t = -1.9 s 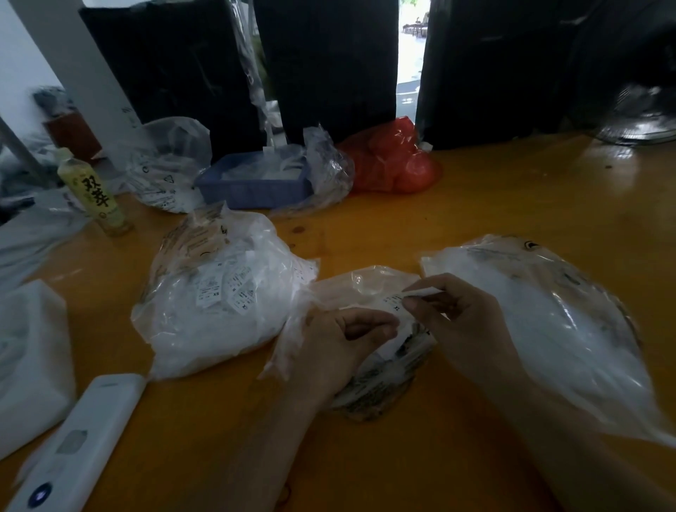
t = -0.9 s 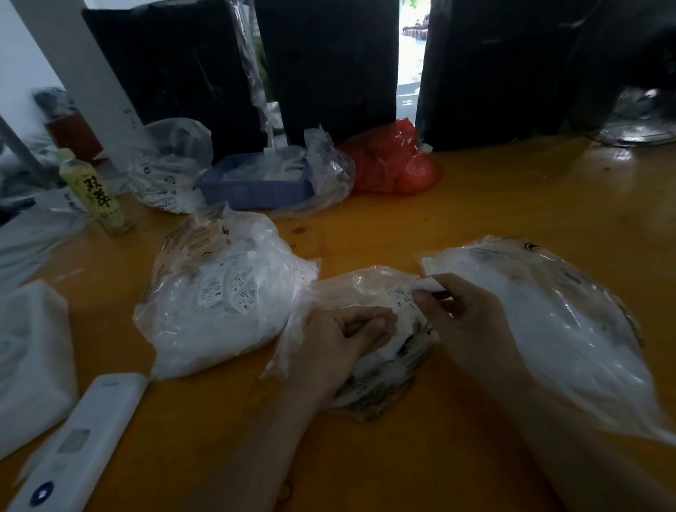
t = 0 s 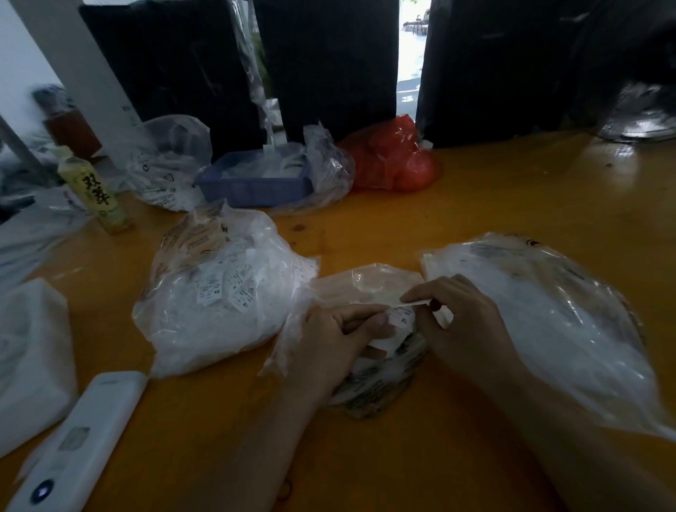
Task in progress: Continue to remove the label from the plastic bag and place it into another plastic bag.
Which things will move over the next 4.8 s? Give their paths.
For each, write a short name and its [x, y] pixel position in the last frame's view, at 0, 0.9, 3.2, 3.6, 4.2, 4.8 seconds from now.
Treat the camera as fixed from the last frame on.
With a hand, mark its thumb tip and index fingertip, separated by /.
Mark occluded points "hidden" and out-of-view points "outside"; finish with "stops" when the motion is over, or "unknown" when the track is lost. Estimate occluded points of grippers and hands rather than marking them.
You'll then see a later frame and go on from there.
left hand: [385, 313]/[389, 305] [393, 321]/[394, 319] [245, 272]/[246, 261] [240, 279]/[248, 273] [229, 268]/[235, 240] [382, 302]/[391, 299]

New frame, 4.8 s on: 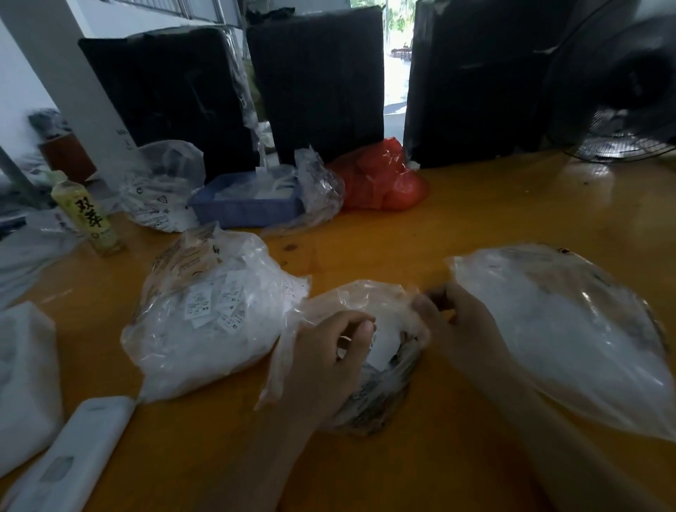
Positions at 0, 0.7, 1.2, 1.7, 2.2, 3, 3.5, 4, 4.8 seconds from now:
small white printed label: hidden hidden hidden hidden hidden hidden [398, 317] [403, 305] [385, 333]
left hand: [370, 320]/[379, 317] [385, 331]/[377, 316] [350, 322]/[359, 322] [351, 322]/[356, 319] [351, 320]/[351, 311] [350, 322]/[342, 313] [345, 316]/[348, 308] [344, 315]/[349, 311] [361, 320]/[359, 316]
right hand: [415, 296]/[418, 307] [388, 317]/[388, 318] [393, 320]/[400, 340] [377, 330]/[380, 329] [381, 341]/[373, 328] [384, 340]/[385, 340] [393, 322]/[388, 305] [405, 307]/[401, 311] [384, 335]/[377, 316]

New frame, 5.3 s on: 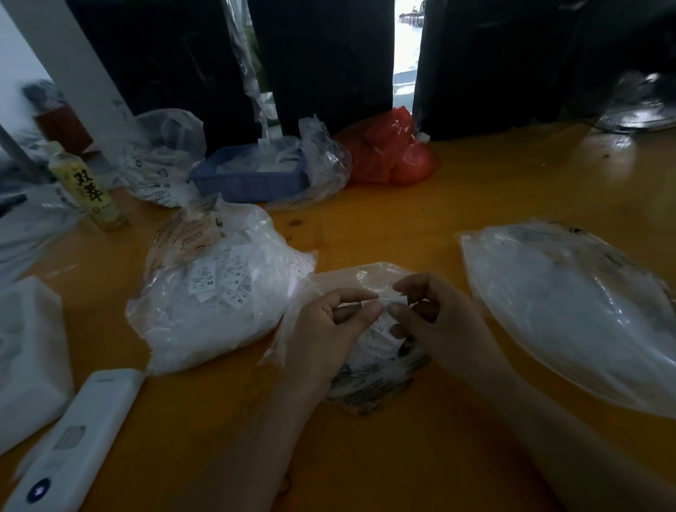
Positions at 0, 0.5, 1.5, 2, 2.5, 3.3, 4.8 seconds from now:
small white printed label: [389, 301] [359, 306] hidden hidden hidden hidden hidden
left hand: [380, 302]/[377, 295] [377, 296]/[371, 291] [242, 266]/[236, 273] unknown
right hand: [392, 303]/[397, 287] [381, 315]/[378, 301] [517, 306]/[504, 265] [526, 292]/[519, 290] [525, 268]/[513, 277] [415, 295]/[405, 289] [389, 309]/[395, 307]

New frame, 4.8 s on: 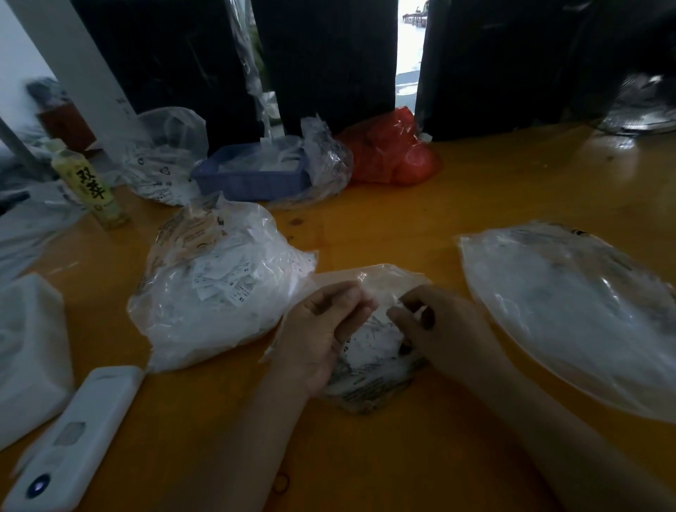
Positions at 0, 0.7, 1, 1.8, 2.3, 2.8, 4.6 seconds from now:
small white printed label: hidden [401, 281] [399, 272] [408, 279] [396, 298] [391, 305] hidden
left hand: [356, 294]/[360, 285] [357, 293]/[363, 289] [358, 293]/[362, 287] [363, 297]/[373, 290] [369, 298]/[372, 286] [366, 299]/[370, 289] [247, 263]/[251, 260]
right hand: [389, 309]/[395, 307] [404, 297]/[403, 292] [404, 291]/[404, 276] [412, 286]/[413, 284] [399, 299]/[403, 296] [398, 304]/[400, 303] unknown

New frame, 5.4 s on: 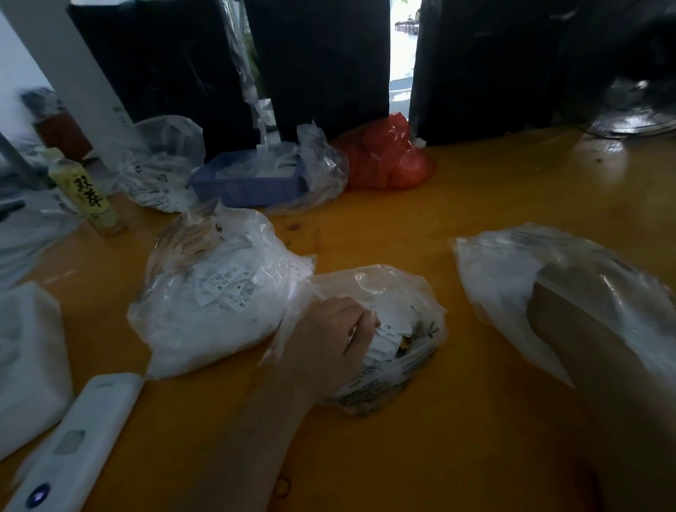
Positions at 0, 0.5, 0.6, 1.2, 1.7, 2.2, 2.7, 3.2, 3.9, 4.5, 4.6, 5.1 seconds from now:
small white printed label: hidden hidden hidden hidden hidden hidden hidden [392, 288] [414, 291] [401, 301] [401, 301] [398, 307]
left hand: [367, 308]/[372, 324] [362, 299]/[372, 312] [368, 299]/[381, 304] [378, 310]/[384, 298] [353, 299]/[348, 293] [351, 295]/[352, 288] [346, 290]/[351, 285] [346, 290]/[353, 285] [368, 301]/[372, 291] [385, 316]/[382, 303] [387, 317]/[384, 302] [377, 312]/[378, 311]

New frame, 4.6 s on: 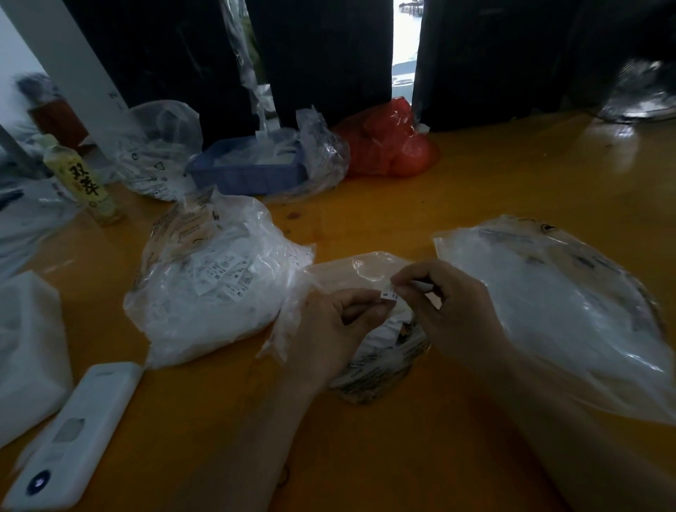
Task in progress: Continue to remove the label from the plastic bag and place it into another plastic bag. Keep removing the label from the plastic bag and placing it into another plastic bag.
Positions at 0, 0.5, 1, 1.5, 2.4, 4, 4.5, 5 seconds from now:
small white printed label: [401, 290] [399, 297] [405, 291] [395, 296] [383, 293] hidden hidden hidden
left hand: [387, 306]/[384, 292] [376, 302]/[378, 301] [372, 292]/[370, 289] [378, 297]/[376, 292] [373, 291]/[370, 285] [210, 263]/[211, 250] [230, 269]/[236, 242] [336, 287]/[360, 288]
right hand: [399, 286]/[394, 276] [392, 300]/[379, 278] [399, 288]/[400, 276] [390, 298]/[381, 283] [398, 290]/[395, 274] [507, 288]/[490, 255] [529, 275]/[518, 279] [505, 258]/[502, 279]

